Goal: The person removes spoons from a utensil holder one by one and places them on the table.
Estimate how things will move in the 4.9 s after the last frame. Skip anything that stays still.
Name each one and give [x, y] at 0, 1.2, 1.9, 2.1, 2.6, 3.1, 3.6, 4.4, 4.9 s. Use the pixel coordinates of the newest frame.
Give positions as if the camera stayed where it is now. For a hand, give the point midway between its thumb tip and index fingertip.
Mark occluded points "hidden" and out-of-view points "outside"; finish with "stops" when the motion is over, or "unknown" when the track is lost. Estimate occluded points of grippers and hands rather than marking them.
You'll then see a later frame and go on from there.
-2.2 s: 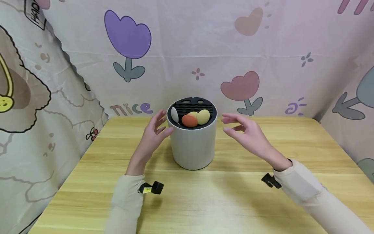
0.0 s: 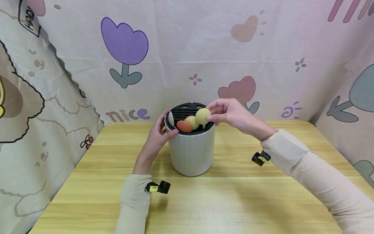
pale yellow spoon: [203, 117] [209, 95] [221, 89] [222, 99] [221, 123] [222, 134] [226, 141] [223, 160] [222, 161]
right hand: [204, 116] [210, 81] [220, 71] [219, 81] [217, 105] [218, 117] [223, 126] [219, 144] [219, 147]

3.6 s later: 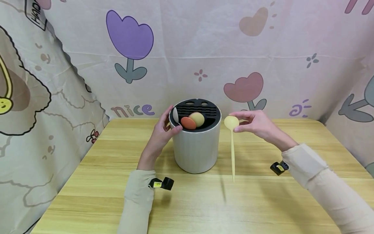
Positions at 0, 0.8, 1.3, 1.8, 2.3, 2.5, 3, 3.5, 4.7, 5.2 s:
pale yellow spoon: [232, 139] [228, 158] [227, 159] stops
right hand: [229, 123] [224, 141] [224, 145] [224, 147] [224, 147] [224, 145] [225, 146] [228, 140] [238, 132] [231, 139]

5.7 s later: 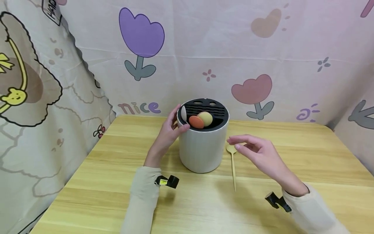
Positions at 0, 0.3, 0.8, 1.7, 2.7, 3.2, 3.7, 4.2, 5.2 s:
navy blue spoon: hidden hidden hidden hidden [212, 110] [211, 103] [212, 94] [223, 71] [241, 98]
right hand: [229, 144] [225, 133] [216, 116] [208, 120] [213, 110] [213, 99] [215, 76] [234, 49] [238, 78]

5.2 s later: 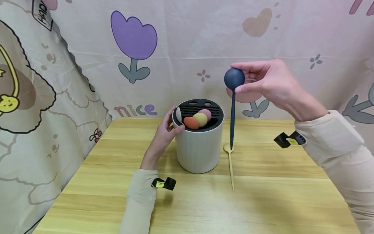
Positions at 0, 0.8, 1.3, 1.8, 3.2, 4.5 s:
navy blue spoon: [234, 98] [233, 129] [235, 149] [239, 157] [244, 162] [243, 163]
right hand: [230, 78] [229, 111] [231, 132] [233, 141] [238, 148] [239, 145]

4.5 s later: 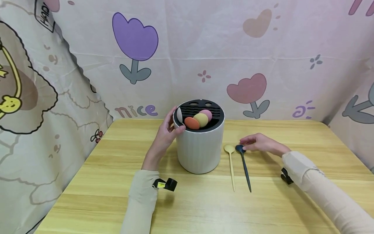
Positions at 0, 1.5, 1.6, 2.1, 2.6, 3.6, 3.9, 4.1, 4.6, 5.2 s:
pink spoon: [207, 114] [207, 114] [207, 114] [207, 114] [207, 114] [210, 111] [210, 108] [211, 104] [216, 98] [233, 85]
right hand: [240, 145] [213, 108] [210, 107] [204, 108] [203, 114] [207, 110] [209, 106] [211, 99] [220, 85] [241, 65]

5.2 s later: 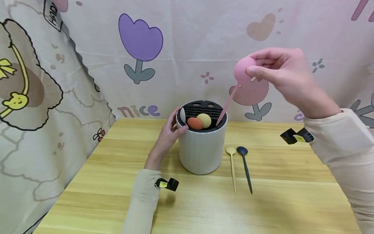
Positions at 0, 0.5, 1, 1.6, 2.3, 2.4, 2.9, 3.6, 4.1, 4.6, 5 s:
pink spoon: [237, 86] [242, 92] [241, 112] [242, 124] [245, 142] [246, 145] [253, 154] [260, 158] [261, 162] stops
right hand: [245, 67] [248, 68] [239, 90] [237, 108] [239, 126] [240, 129] [246, 138] [252, 144] [252, 148] stops

